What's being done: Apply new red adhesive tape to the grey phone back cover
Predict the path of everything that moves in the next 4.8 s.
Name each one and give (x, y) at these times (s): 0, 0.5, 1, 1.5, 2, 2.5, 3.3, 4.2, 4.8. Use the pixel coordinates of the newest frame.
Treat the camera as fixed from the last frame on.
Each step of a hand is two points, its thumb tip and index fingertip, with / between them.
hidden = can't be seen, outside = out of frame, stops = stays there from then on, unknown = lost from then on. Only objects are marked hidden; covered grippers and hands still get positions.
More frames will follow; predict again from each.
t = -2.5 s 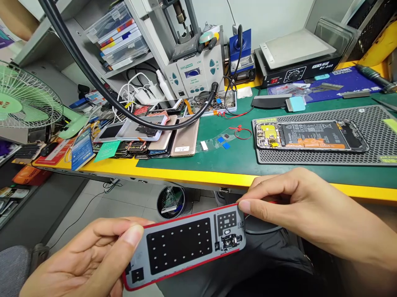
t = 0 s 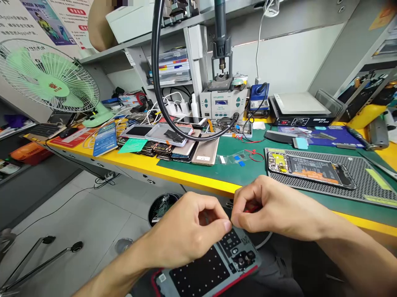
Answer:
grey phone back cover: (208, 268) (207, 268) (213, 236) (217, 235) (217, 240) (220, 248) (221, 234) (222, 237) (222, 238)
roll of red adhesive tape: (257, 229) (247, 211) (259, 210) (255, 208) (258, 201) (262, 200) (261, 206) hidden hidden
left hand: (234, 224)/(228, 236) (225, 225)/(223, 238) (210, 211)/(218, 217) (212, 207)/(216, 218) (213, 211)/(216, 221) (213, 215)/(215, 229) (210, 203)/(215, 216) (208, 206)/(209, 221) (209, 205)/(209, 221)
right hand: (240, 224)/(241, 232) (236, 222)/(232, 234) (233, 209)/(228, 224) (233, 203)/(229, 209) (228, 201)/(233, 219) (230, 198)/(233, 215) (231, 199)/(227, 215) (235, 203)/(235, 213) (237, 204)/(237, 207)

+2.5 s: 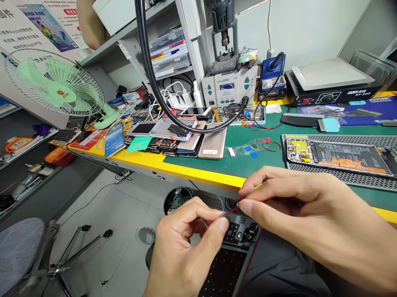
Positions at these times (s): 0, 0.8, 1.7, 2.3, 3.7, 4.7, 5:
grey phone back cover: (231, 260) (232, 243) (233, 246) (233, 247) (234, 238) (236, 234) (236, 234)
left hand: (222, 219)/(224, 234) (218, 204)/(224, 220) (216, 210)/(218, 225) (217, 208)/(218, 225) (220, 199)/(226, 207) (218, 199)/(225, 209) (217, 199)/(223, 212)
right hand: (241, 202)/(245, 222) (242, 201)/(239, 220) (247, 206)/(248, 216) (250, 206)/(250, 209) (247, 205)/(249, 209) (254, 200)/(254, 207) (252, 199)/(253, 209)

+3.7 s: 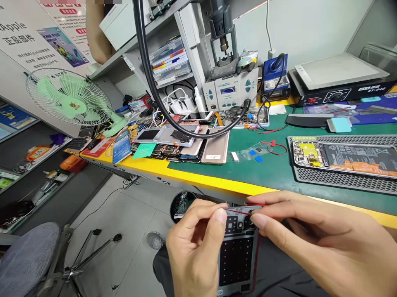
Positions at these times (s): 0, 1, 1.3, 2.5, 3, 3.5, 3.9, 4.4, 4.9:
grey phone back cover: (237, 252) (239, 247) (239, 248) (238, 249) (241, 252) (235, 253) (233, 252) (226, 213) (228, 242)
left hand: (222, 209)/(229, 218) (220, 209)/(228, 220) (219, 209)/(226, 223) (217, 209)/(222, 221) (220, 212)/(229, 220) (218, 213)/(228, 213) (214, 212)/(221, 213) (216, 216)/(222, 209) (211, 210)/(220, 216)
right hand: (251, 216)/(253, 220) (257, 211)/(259, 217) (255, 210)/(257, 220) (252, 209)/(259, 226) (254, 209)/(263, 227) (251, 217)/(261, 227) (250, 223)/(260, 234) (252, 233)/(259, 246) (249, 217)/(258, 231)

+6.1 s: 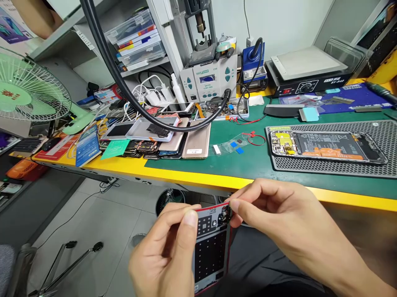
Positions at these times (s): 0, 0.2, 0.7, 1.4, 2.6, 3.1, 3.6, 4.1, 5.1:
grey phone back cover: (211, 247) (211, 248) (213, 250) (220, 262) (250, 277) (253, 280) (244, 252) (231, 261) (225, 240)
roll of red adhesive tape: hidden hidden hidden (255, 211) (276, 216) (277, 227) (268, 206) (248, 247) (243, 235)
left hand: (190, 209)/(197, 216) (190, 207)/(197, 218) (191, 206)/(198, 219) (213, 201)/(200, 219) (227, 221)/(232, 242) (232, 218)/(241, 226) (228, 207)/(230, 214) (211, 216)/(213, 222) (210, 213)/(219, 220)
right hand: (225, 201)/(237, 217) (226, 203)/(239, 218) (227, 203)/(239, 218) (225, 211)/(233, 222) (251, 209)/(253, 224) (250, 213)/(252, 231) (250, 207)/(251, 225) (221, 204)/(230, 231) (225, 218)/(230, 230)

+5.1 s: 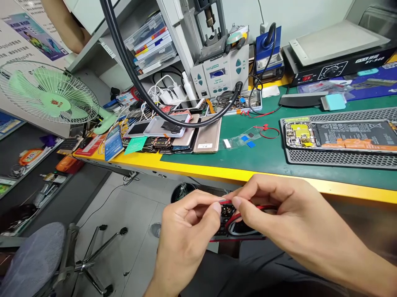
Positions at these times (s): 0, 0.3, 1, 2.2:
grey phone back cover: (233, 224) (233, 220) (235, 219) (231, 211)
left hand: (219, 201)/(227, 207) (219, 199)/(226, 207) (225, 199)/(229, 209) (218, 187)/(222, 196)
right hand: (232, 206)/(237, 216) (234, 202)/(229, 212) (234, 194)/(234, 209) (236, 191)/(235, 203)

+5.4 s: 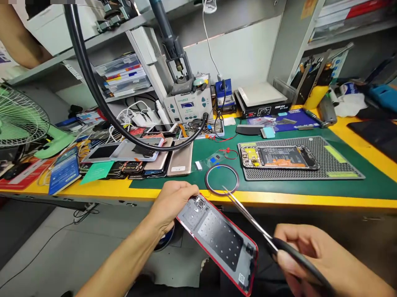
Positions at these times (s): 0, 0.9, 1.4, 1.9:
grey phone back cover: (217, 241) (202, 248) (201, 248) (204, 239)
black-handled scissors: (270, 239) (226, 246) (224, 250) (221, 254)
left hand: (200, 192)/(196, 198) (193, 202)/(191, 210) (194, 206)/(191, 215) (196, 208)/(197, 216)
right hand: (260, 258)/(276, 276) (210, 257)/(238, 274) (206, 257)/(236, 276) (218, 271)/(235, 282)

